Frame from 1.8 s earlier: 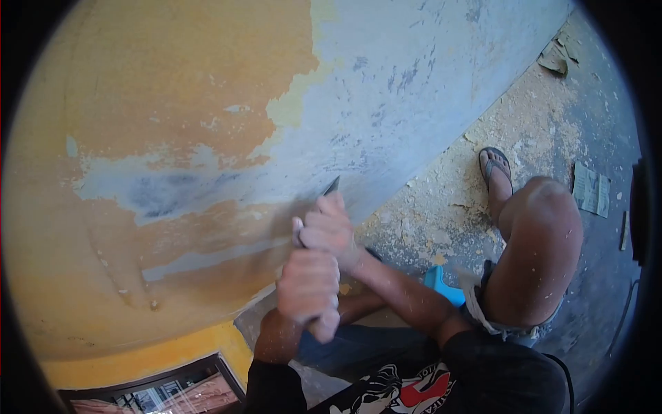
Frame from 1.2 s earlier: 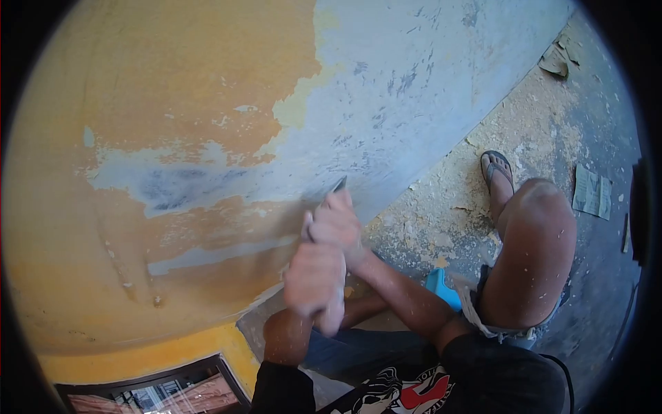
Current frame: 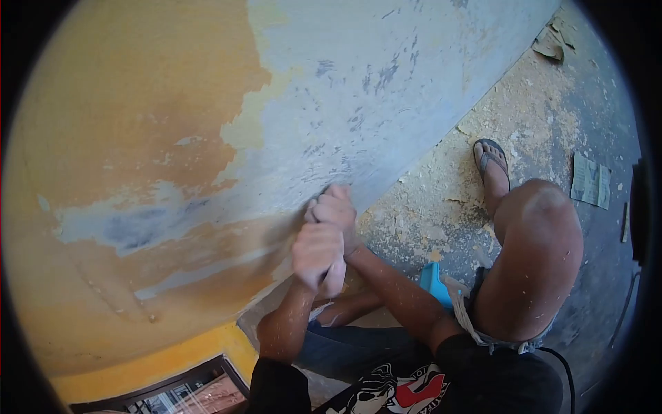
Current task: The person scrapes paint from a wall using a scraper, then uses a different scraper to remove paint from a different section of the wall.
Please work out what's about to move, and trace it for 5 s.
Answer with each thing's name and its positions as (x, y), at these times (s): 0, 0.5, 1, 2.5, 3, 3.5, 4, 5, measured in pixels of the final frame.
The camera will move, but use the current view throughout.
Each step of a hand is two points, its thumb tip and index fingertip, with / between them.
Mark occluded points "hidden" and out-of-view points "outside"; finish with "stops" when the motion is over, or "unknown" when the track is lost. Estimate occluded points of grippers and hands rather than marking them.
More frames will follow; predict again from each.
metal paint scraper with wooden handle: (333, 189) (346, 188) (349, 192) (335, 201) (329, 203) (337, 194) (313, 200) (321, 199)
left hand: (335, 264)/(324, 271) (373, 281)/(356, 282) (357, 279)/(346, 275) (343, 278)/(336, 278) (343, 319)/(338, 305) (354, 302)/(338, 294) (320, 340)/(312, 319) (329, 317)/(319, 310)
right hand: (301, 224)/(315, 230) (320, 211)/(340, 232) (315, 228)/(334, 237) (306, 238)/(314, 237) (298, 240)/(310, 247) (308, 227)/(323, 239) (286, 239)/(303, 256) (288, 249)/(304, 253)

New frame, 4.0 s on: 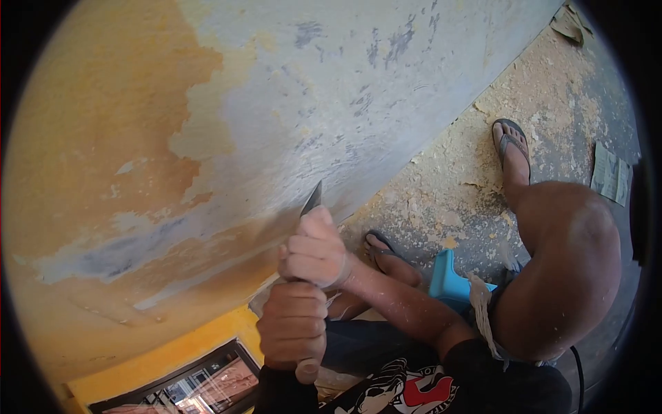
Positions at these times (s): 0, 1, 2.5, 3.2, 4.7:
metal paint scraper with wooden handle: (312, 201) (321, 200) (351, 183) (274, 243) (277, 227)
left hand: (320, 370)/(314, 337) (332, 342)/(322, 326) (346, 286)/(354, 286) (257, 405)/(267, 374) (286, 390)/(280, 356)
right hand: (283, 246)/(303, 266) (286, 257)/(304, 261) (321, 202)/(332, 223) (250, 310)/(254, 306) (243, 288)/(267, 293)

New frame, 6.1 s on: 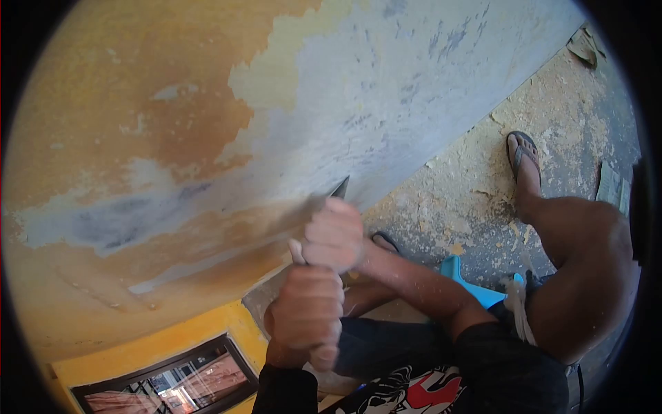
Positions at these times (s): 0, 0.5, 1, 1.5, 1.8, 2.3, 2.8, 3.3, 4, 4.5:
metal paint scraper with wooden handle: (338, 193) (343, 189) (347, 193) (359, 186) (350, 189) (351, 191) (358, 188) (375, 177) (380, 175) (357, 269)
left hand: (344, 345)/(328, 326) (325, 347)/(320, 319) (361, 352)/(345, 321) (376, 328)/(353, 303) (360, 343)/(342, 317) (352, 346)/(340, 314) (344, 295)/(336, 290) (369, 299)/(355, 285) (387, 250)/(378, 258) (397, 353)/(376, 351)
right hand: (287, 239)/(317, 252) (294, 230)/(324, 249) (309, 232)/(336, 252) (322, 217)/(348, 238) (309, 229)/(340, 249) (307, 232)/(333, 250) (313, 216)/(330, 233) (329, 204)/(355, 223) (345, 201)/(368, 218) (379, 252)/(383, 228)

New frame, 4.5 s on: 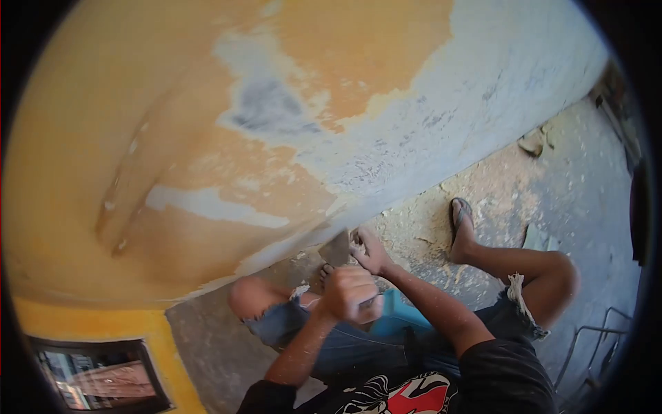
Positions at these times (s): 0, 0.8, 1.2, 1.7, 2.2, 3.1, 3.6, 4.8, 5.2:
metal paint scraper with wooden handle: (339, 252) (393, 249) (398, 234) (398, 207) (394, 197) (384, 210) (363, 236) (346, 228) (347, 230)
left hand: (382, 296)/(363, 300) (371, 262)/(397, 264) (385, 211)/(385, 220) (383, 200)/(401, 202) (379, 187)/(396, 192) (371, 205)/(383, 204) (358, 233)/(361, 232) (341, 226)/(344, 221) (341, 226)/(343, 226)
right hand: (347, 255)/(353, 239) (397, 261)/(387, 257) (403, 277)/(398, 229) (414, 217)/(416, 212) (412, 205)/(409, 197) (406, 220)/(403, 208) (370, 246)/(372, 254) (350, 232)/(355, 237) (352, 236)/(355, 241)

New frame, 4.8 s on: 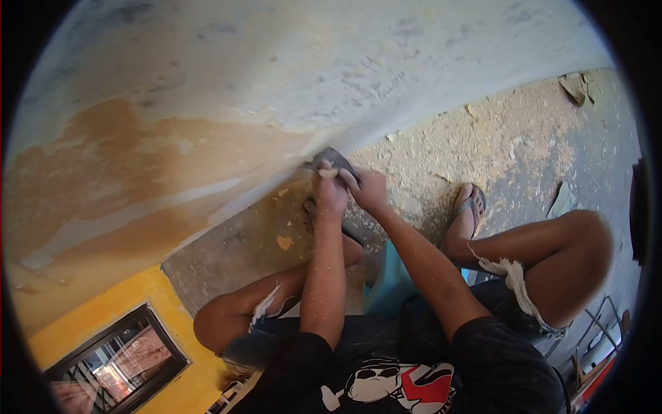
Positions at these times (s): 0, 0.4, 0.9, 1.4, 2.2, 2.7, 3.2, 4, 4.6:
left hand: (327, 163)/(331, 156) (326, 162)/(330, 161) (326, 165)/(330, 159) (324, 161)/(328, 161) (315, 167)/(318, 161) (317, 159)/(320, 153) (324, 167)/(327, 161) (321, 165)/(324, 162) (314, 162)/(318, 161)
right hand: (341, 172)/(348, 174) (343, 176)/(348, 180) (347, 183)/(350, 183) (341, 177)/(350, 186) (332, 179)/(343, 194) (331, 171)/(340, 189) (341, 178)/(347, 193) (337, 180)/(342, 191) (328, 174)/(337, 182)

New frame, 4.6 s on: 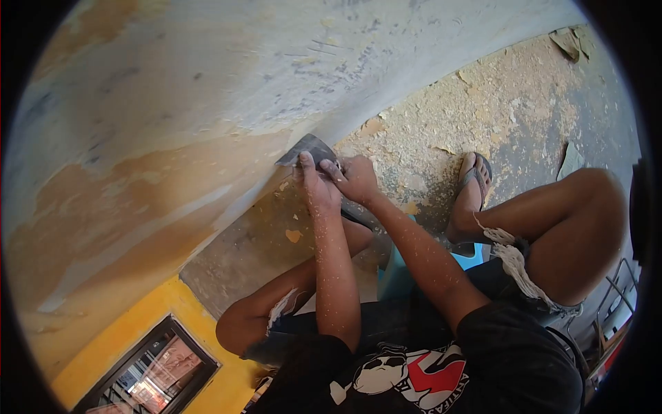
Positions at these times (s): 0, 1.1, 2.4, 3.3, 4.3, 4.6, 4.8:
metal paint scraper with wooden handle: (316, 155) (325, 152) (329, 151) (330, 154) (330, 156) (330, 153) (330, 147)
left hand: (305, 154)/(308, 152) (311, 149)/(316, 143) (318, 148)/(320, 145) (321, 150)/(323, 149) (326, 153)/(328, 152) (323, 149)/(325, 149) (326, 140)/(332, 143)
right hand: (320, 165)/(333, 170) (333, 164)/(343, 173) (334, 163)/(344, 174) (334, 161)/(338, 178) (336, 168)/(337, 187) (336, 162)/(338, 180) (332, 155)/(336, 173)

